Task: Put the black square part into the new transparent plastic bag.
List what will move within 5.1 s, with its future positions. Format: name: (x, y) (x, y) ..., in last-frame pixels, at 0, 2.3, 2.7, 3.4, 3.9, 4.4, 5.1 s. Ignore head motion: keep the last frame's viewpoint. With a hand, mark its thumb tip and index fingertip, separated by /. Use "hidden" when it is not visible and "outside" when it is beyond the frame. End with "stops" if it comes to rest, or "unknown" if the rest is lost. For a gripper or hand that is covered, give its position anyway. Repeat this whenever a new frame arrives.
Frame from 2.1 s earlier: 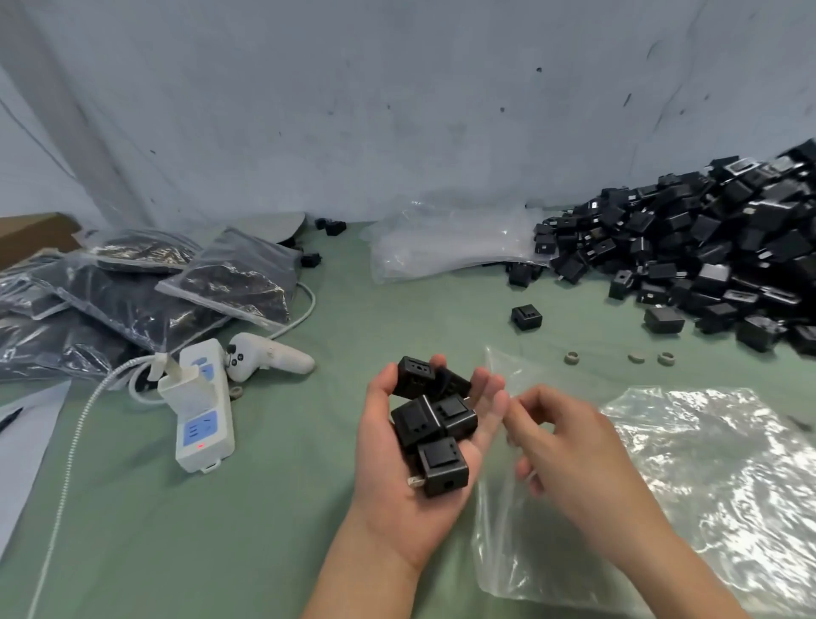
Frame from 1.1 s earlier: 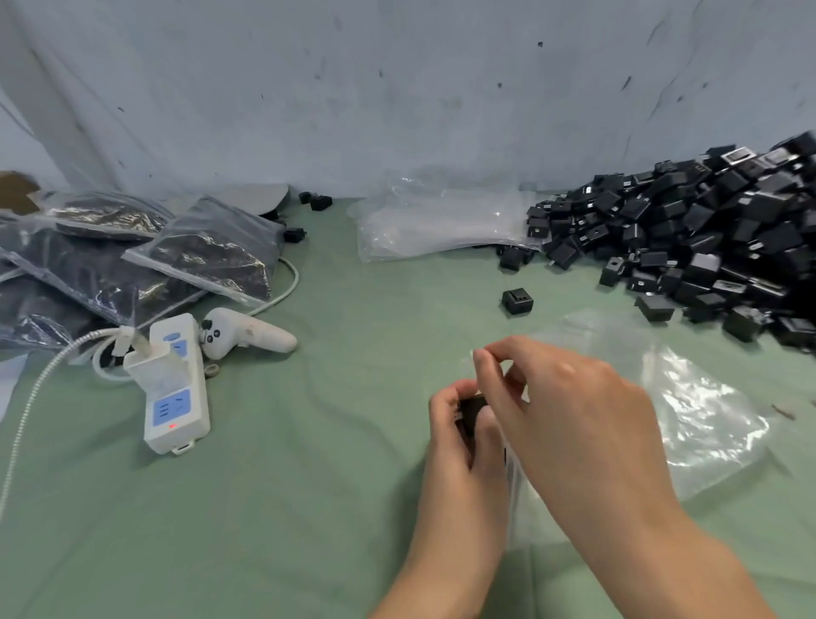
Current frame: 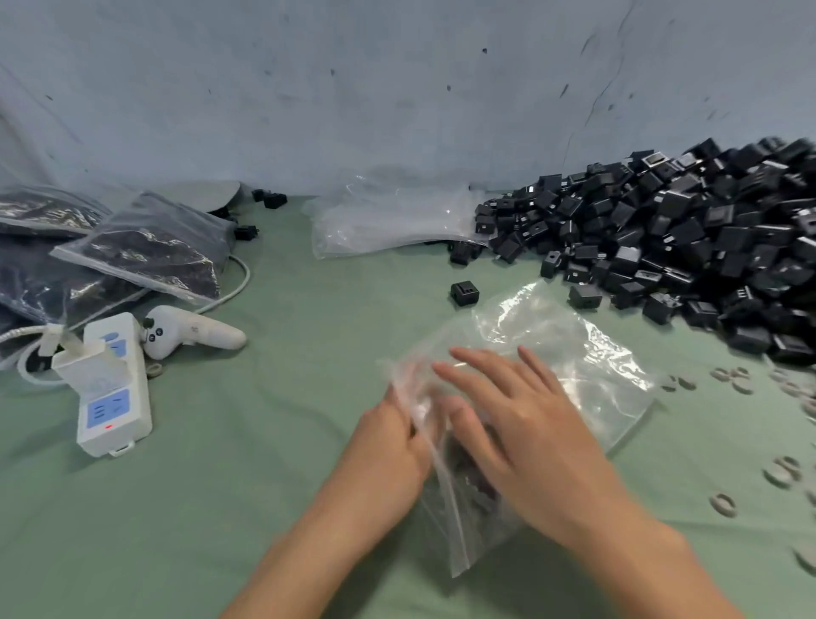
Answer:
clear zip plastic bag: (529, 415) (497, 434) (496, 445) (505, 434) (506, 432) (505, 434) (507, 426)
handful of black square chargers: (472, 479) (503, 457) (498, 455) (502, 458) (510, 454) (524, 445) (529, 445)
left hand: (442, 395)/(454, 369) (489, 369)/(487, 375) (470, 383)/(481, 388) (564, 379)/(570, 348) (532, 372)/(548, 358) (553, 380)/(554, 373) (531, 390)/(555, 381)
right hand: (455, 395)/(436, 365) (538, 334)/(524, 318) (577, 364)/(569, 356) (578, 342)/(572, 318) (577, 350)/(572, 324) (579, 351)/(573, 324) (583, 343)/(572, 324)

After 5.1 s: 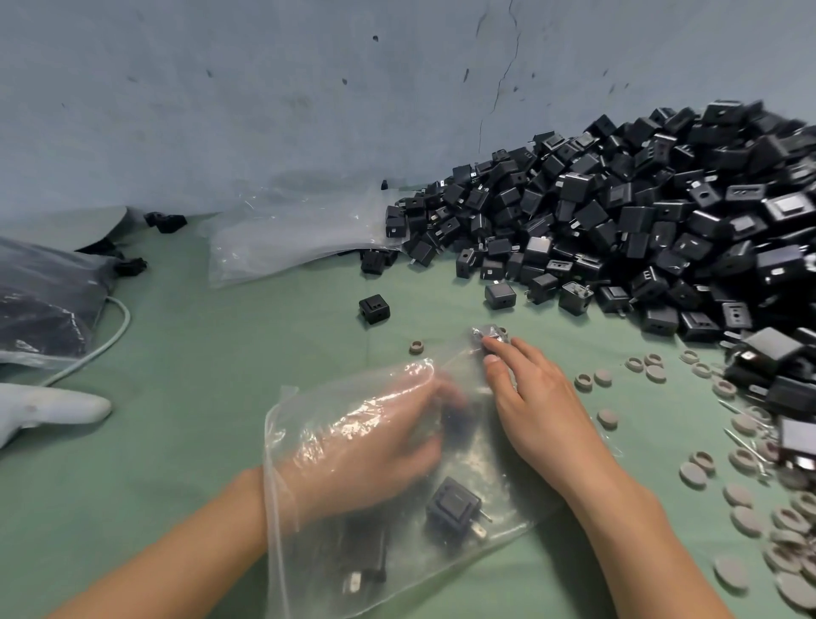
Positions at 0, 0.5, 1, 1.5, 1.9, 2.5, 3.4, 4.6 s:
handful of black square chargers: (440, 485) (446, 491) (451, 488) (456, 497) (492, 441) (512, 388) (523, 371) (514, 390)
left hand: (432, 424)/(458, 409) (474, 404)/(499, 377) (472, 403)/(525, 365) (465, 518)/(484, 464) (492, 433)/(501, 398) (522, 423)/(523, 386) (399, 549)/(420, 469) (476, 433)/(486, 407)
right hand: (490, 356)/(481, 332) (494, 346)/(482, 327) (533, 362)/(523, 373) (534, 361)/(521, 370) (548, 362)/(519, 366) (558, 362)/(520, 359) (559, 364)/(533, 376) (564, 362)/(534, 371)

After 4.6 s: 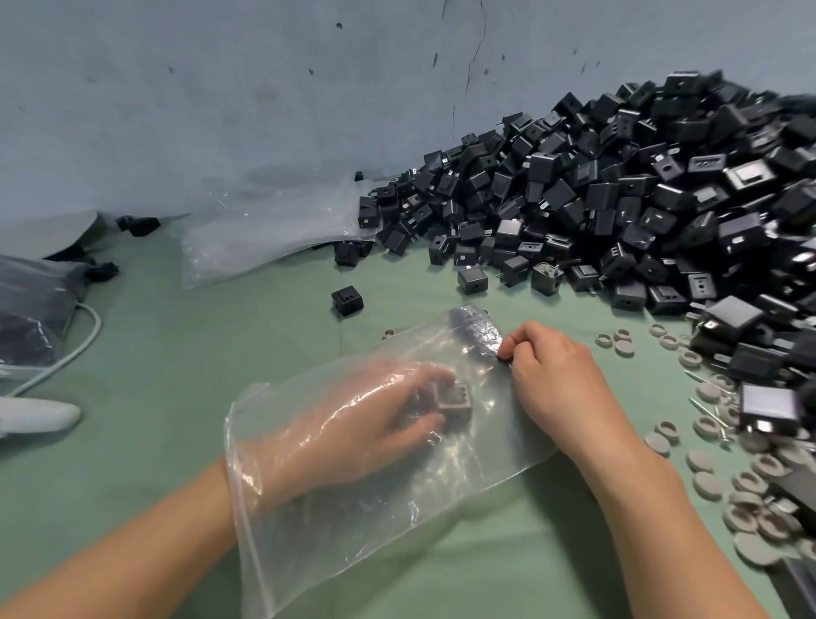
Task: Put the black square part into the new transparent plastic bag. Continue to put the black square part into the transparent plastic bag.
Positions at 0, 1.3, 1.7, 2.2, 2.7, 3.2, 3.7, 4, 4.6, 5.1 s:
clear zip plastic bag: (383, 447) (399, 432) (392, 446) (377, 449) (379, 451) (366, 436) (358, 466) (369, 461) stops
handful of black square chargers: (472, 370) (483, 355) (490, 376) (511, 375) (512, 377) (485, 415) stops
handful of black square chargers: hidden hidden hidden hidden hidden hidden hidden (465, 258) (468, 230) (465, 230)
left hand: (445, 417)/(455, 391) (355, 467)/(372, 425) (455, 444)/(464, 412) (496, 435)/(512, 399) (560, 419)/(539, 443) (216, 426)/(262, 443) (165, 487)/(157, 566) (280, 308)/(275, 317) (488, 263)/(465, 226) (480, 257)/(466, 231)
right hand: (532, 341)/(504, 352) (511, 347)/(483, 336) (564, 337)/(523, 313) (546, 346)/(520, 328) (544, 349)/(518, 335) (542, 368)/(524, 367) (541, 386)/(530, 399) (539, 336)/(525, 341) (565, 322)/(538, 325) (560, 325)/(538, 331)

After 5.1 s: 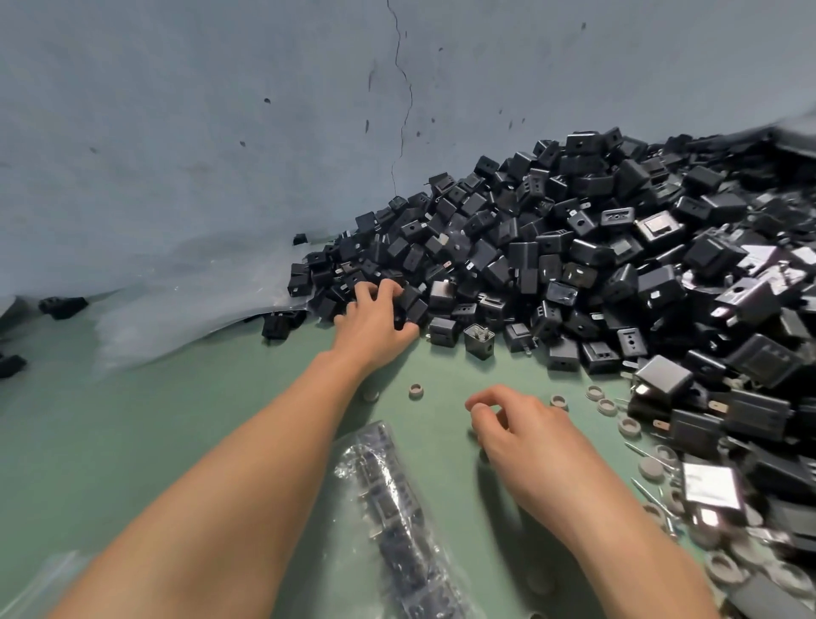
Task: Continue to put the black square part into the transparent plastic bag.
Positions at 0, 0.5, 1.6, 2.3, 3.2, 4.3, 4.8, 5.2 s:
clear zip plastic bag: (331, 549) (331, 549) (331, 549) (331, 549) (390, 549) outside outside outside
handful of black square chargers: (383, 300) (372, 299) outside outside outside outside outside outside
left hand: (413, 321)/(397, 293) (406, 311)/(396, 286) outside outside outside outside/(10, 588) outside outside/(150, 591)
right hand: (484, 403)/(464, 408) (481, 401)/(466, 410) (272, 441)/(224, 446) outside outside (264, 464)/(251, 459) (275, 434)/(256, 423) (365, 424)/(333, 412)

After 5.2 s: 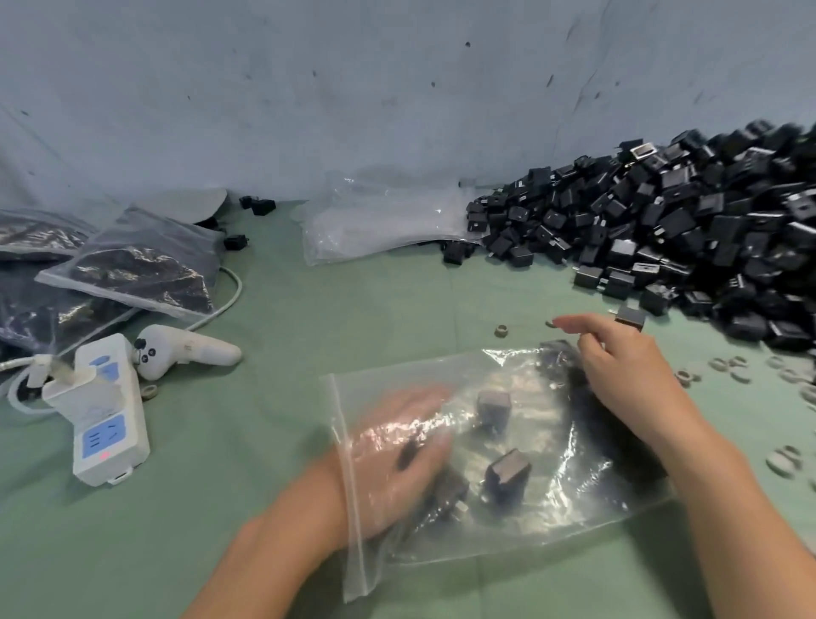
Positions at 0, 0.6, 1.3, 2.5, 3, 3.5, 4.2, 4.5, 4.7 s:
handful of black square chargers: (472, 462) (492, 458) (494, 466) (490, 471) (483, 475) (488, 474) (483, 479) (477, 480) (471, 463)
left hand: (461, 432)/(475, 386) (514, 371)/(511, 371) (477, 406)/(528, 363) (515, 407)/(557, 380) (526, 421)/(543, 415) (524, 395)/(540, 357) (529, 459)/(541, 422) (539, 445)/(506, 437) (534, 399)/(479, 417)
right hand: (587, 331)/(552, 319) (578, 345)/(546, 331) (576, 346)/(546, 331) (558, 350)/(543, 332) stops

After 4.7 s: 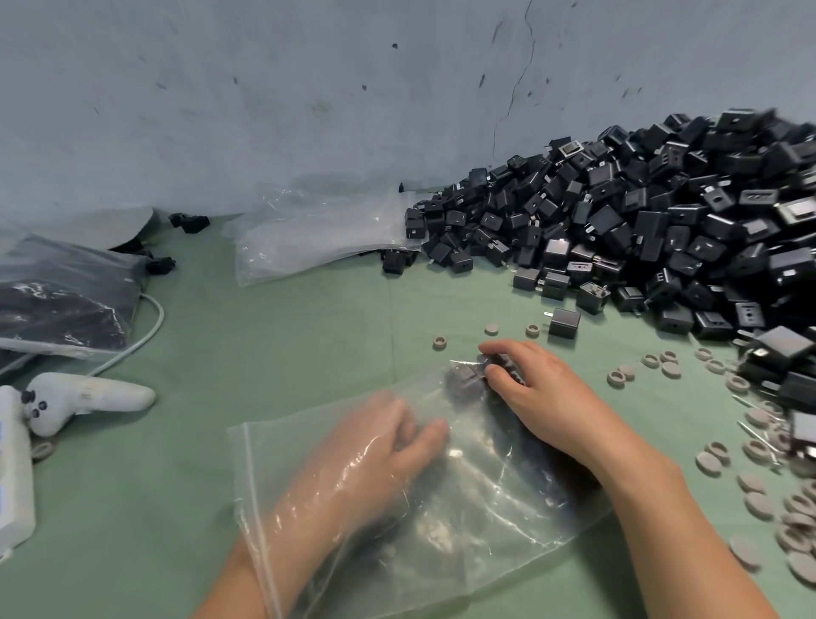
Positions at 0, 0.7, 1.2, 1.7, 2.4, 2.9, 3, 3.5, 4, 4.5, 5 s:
handful of black square chargers: (402, 498) (405, 485) (427, 467) (432, 466) (431, 462) (376, 499) (374, 493) (395, 477) (440, 452) (465, 443) (480, 424)
left hand: (455, 428)/(406, 447) (445, 445)/(427, 443) (464, 456)/(484, 430) (446, 449)/(476, 424) (440, 449)/(480, 417) (408, 426)/(426, 408) (402, 437)/(411, 422) (406, 449)/(428, 430) (454, 431)/(464, 401) (463, 444)/(475, 418) (495, 450)/(474, 454)
right hand: (489, 361)/(477, 343) (489, 362)/(477, 344) (509, 353)/(481, 340) (508, 363)/(482, 344) stops

